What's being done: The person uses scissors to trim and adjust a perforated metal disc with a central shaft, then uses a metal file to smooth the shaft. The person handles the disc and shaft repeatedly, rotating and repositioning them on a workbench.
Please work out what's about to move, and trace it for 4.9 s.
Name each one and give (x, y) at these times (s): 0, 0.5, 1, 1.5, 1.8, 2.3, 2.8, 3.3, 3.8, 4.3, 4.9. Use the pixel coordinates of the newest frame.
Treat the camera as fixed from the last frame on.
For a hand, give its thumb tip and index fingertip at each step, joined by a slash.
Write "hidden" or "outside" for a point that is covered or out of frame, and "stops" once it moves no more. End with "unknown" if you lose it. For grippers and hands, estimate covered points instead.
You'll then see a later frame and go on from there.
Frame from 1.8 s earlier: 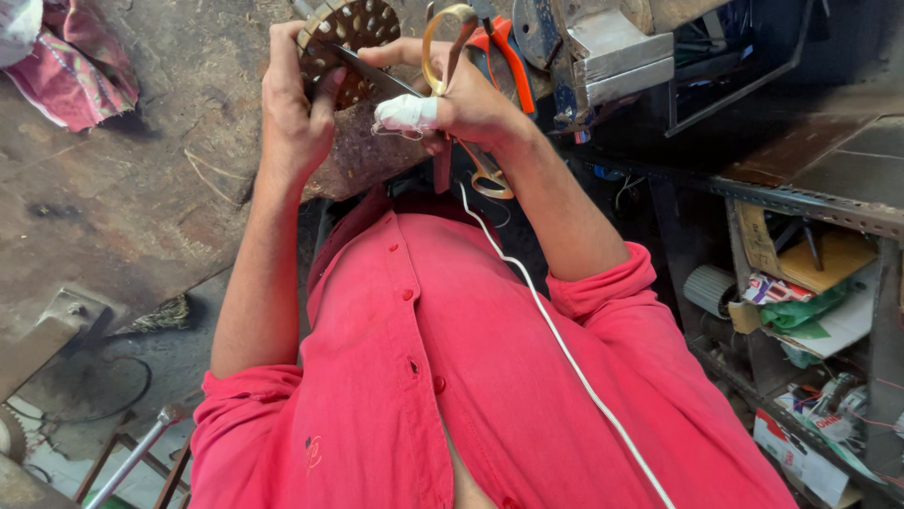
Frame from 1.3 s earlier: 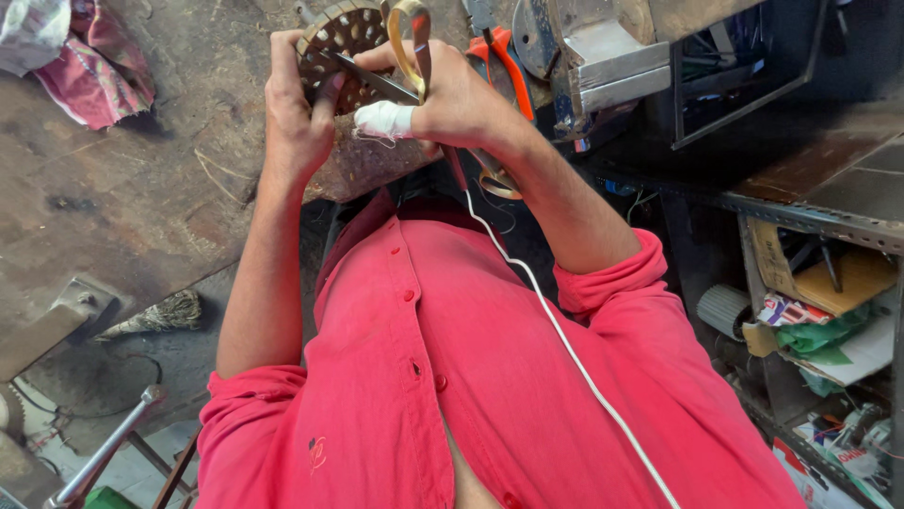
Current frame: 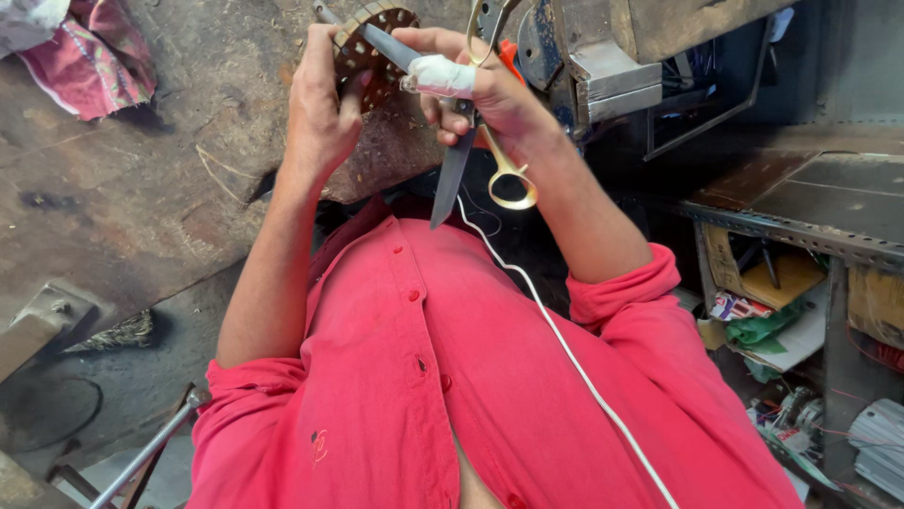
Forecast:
perforated metal disc with shaft: (371, 57) (373, 59) (363, 59) (374, 53) (358, 86) (372, 157) (376, 151) (386, 152) stops
brass-handled scissors: (459, 99) (517, 133) (548, 150) (552, 164) (547, 156) (518, 204) (488, 213) (481, 225) (451, 231) stops
left hand: (359, 67)/(351, 42) (360, 70)/(349, 45) (357, 67)/(341, 48) (365, 60)/(346, 55) (353, 95)/(334, 93) (366, 177)/(343, 153) (393, 203)/(310, 131) (401, 209)/(334, 131) (414, 204)/(335, 144) (413, 194)/(335, 146) (418, 192)/(339, 151)
right hand: (428, 74)/(396, 38) (505, 108)/(470, 62) (515, 158)/(500, 102) (512, 173)/(505, 112) (500, 165)/(512, 102) (477, 223)/(470, 167) (454, 236)/(446, 187) (449, 245)/(441, 195) (426, 258)/(417, 199) (441, 243)/(421, 206) (438, 255)/(426, 190)

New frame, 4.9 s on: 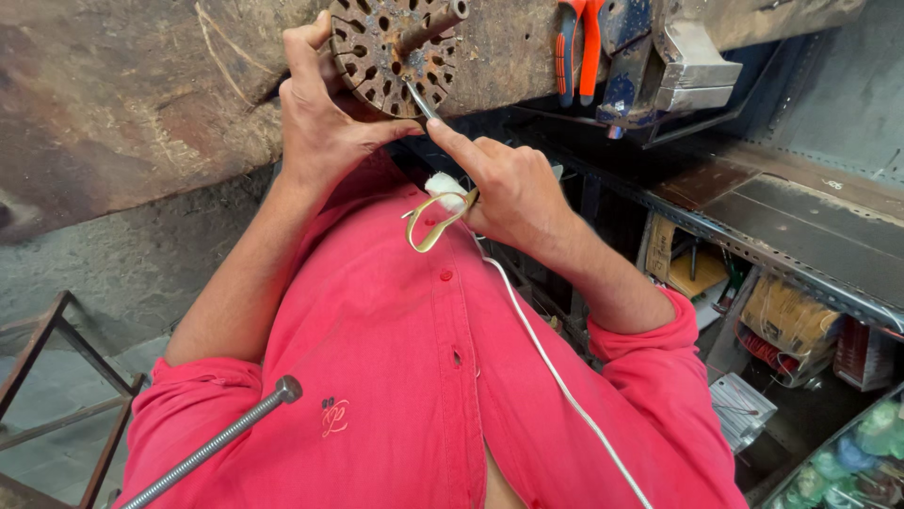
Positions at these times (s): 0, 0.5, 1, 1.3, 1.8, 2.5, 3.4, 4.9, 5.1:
perforated metal disc with shaft: (397, 49) (399, 47) (408, 71) (404, 54) (421, 34) (411, 43) (413, 31) (402, 19) (402, 22)
brass-handled scissors: (459, 184) (466, 171) (492, 182) (537, 183) (534, 135) (585, 149) (554, 151) outside outside
left hand: (425, 121)/(338, 35) (429, 117)/(336, 38) (389, 82)/(384, 35) (381, 78)/(376, 40) (405, 79)/(396, 49) (396, 120)/outside (447, 99)/(411, 16) (449, 63)/outside (448, 70)/outside
right hand: (432, 204)/(438, 121) (436, 189)/(444, 110) (467, 205)/(465, 132) (507, 217)/(495, 146) (472, 168)/(462, 103) (467, 178)/(467, 106) (453, 174)/(451, 107) outside (688, 155)/(711, 152)

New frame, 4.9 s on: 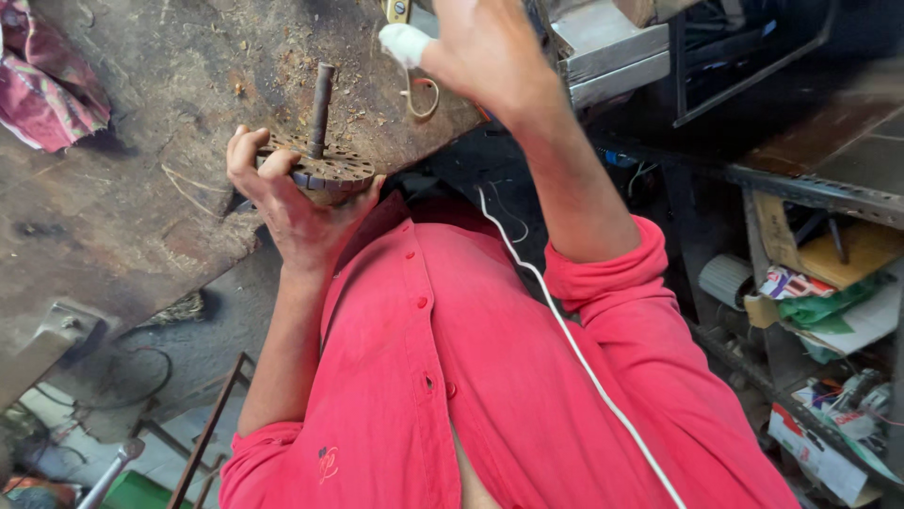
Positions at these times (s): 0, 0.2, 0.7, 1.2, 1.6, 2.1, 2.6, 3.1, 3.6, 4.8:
perforated metal disc with shaft: (315, 165) (318, 166) (340, 151) (309, 121) (225, 123) (270, 104) (227, 74) (223, 79) (221, 69) (268, 71)
brass-handled scissors: (401, 14) outside stops
left hand: (379, 169)/(291, 146) (380, 175)/(291, 145) (379, 176)/(313, 154) (314, 141)/(284, 143) (218, 96)/(215, 102) (281, 77)/(258, 110) (255, 40)/(231, 80) (234, 42)/(216, 81) (247, 34)/(225, 78) (293, 51)/(266, 73)
right hand: (406, 52)/(442, 15) (680, 156)/(722, 138) (541, 302)/(527, 297) (620, 229)/(617, 207) (722, 74)/(720, 53) outside outside outside outside (814, 102)/(800, 90)

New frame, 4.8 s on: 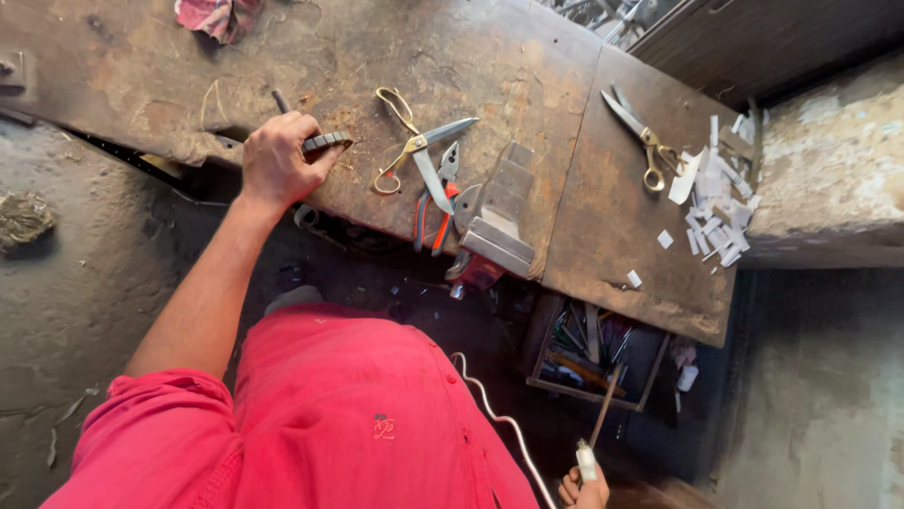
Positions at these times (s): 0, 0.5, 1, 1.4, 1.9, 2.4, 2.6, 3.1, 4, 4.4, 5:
perforated metal disc with shaft: (319, 143) (318, 177) (298, 201) (288, 210) (291, 208) (299, 210) (290, 215) (290, 206) (285, 217) (285, 205) (280, 210)
long flat metal file: (603, 413) (638, 427) (349, 269) (351, 257) (343, 259) (299, 276) (349, 205) (324, 228) (310, 290) (350, 219) (334, 233)
left hand: (340, 148)/(317, 143) (336, 191)/(327, 175) (308, 220)/(303, 200) (294, 225)/(287, 206) (299, 224)/(303, 207) (304, 224)/(310, 208) (305, 229)/(297, 213) (300, 225)/(288, 209) (289, 235)/(294, 210) (300, 220)/(299, 204) (292, 222)/(294, 208)
right hand: (586, 451)/(581, 439) (551, 476)/(558, 454) (334, 329)/(333, 313) (309, 301)/(366, 275) (321, 303)/(346, 275) (273, 326)/(299, 298) (325, 256)/(342, 231) (309, 260)/(330, 239) (314, 308)/(310, 291) (353, 247)/(360, 227) (329, 263)/(344, 238)

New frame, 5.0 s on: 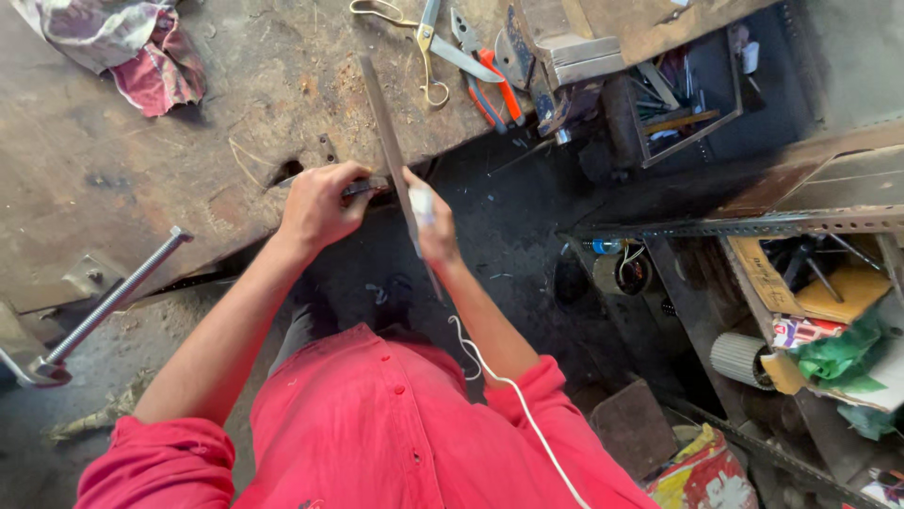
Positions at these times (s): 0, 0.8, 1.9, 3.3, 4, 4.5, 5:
long flat metal file: (400, 177) (413, 175) (393, 139) (423, 265) (405, 193) (429, 192) (400, 141)
left hand: (371, 190)/(362, 177) (381, 188)/(368, 172) (388, 190)/(360, 184) (386, 205)/(369, 191) (392, 198)/(369, 191) (387, 188)/(372, 177) (392, 181)/(372, 174)
right hand: (417, 204)/(409, 175) (429, 201)/(422, 175) (404, 174)/(400, 152) (434, 282)/(430, 253) (416, 228)/(414, 198) (439, 230)/(433, 200) (421, 179)/(417, 153)

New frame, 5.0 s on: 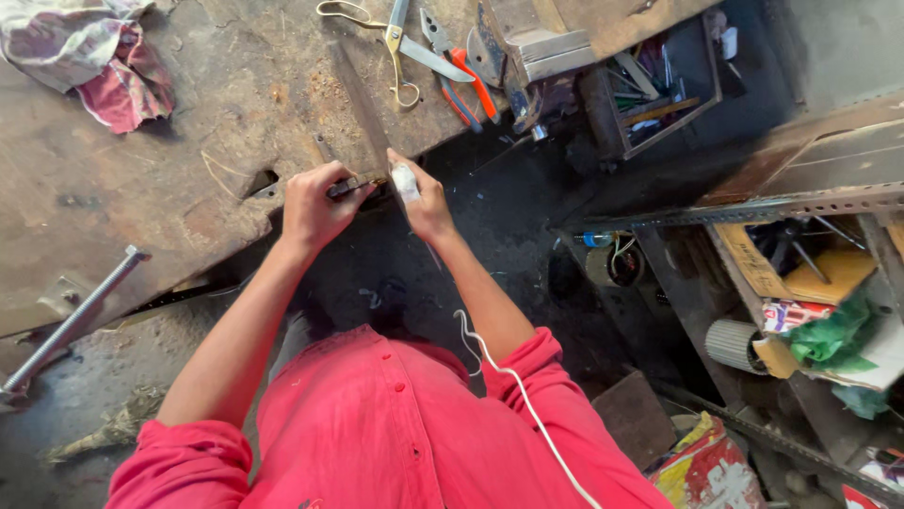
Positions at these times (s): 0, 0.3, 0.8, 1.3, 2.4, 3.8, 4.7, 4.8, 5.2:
perforated metal disc with shaft: (345, 187) (360, 200) (360, 195) (355, 194) (343, 187) (354, 193) (350, 192) (360, 186) (359, 186)
long flat metal file: (381, 148) (410, 254) (424, 238) (400, 192) (374, 149) (418, 272) (385, 156) (404, 194) (386, 138)
right hand: (405, 183)/(399, 159) (419, 269)/(414, 239) (432, 271)/(425, 241) (419, 216)/(410, 193) (396, 173)/(388, 152) (433, 291)/(425, 262) (403, 175)/(395, 151) (421, 225)/(413, 200) (404, 160)/(390, 140)

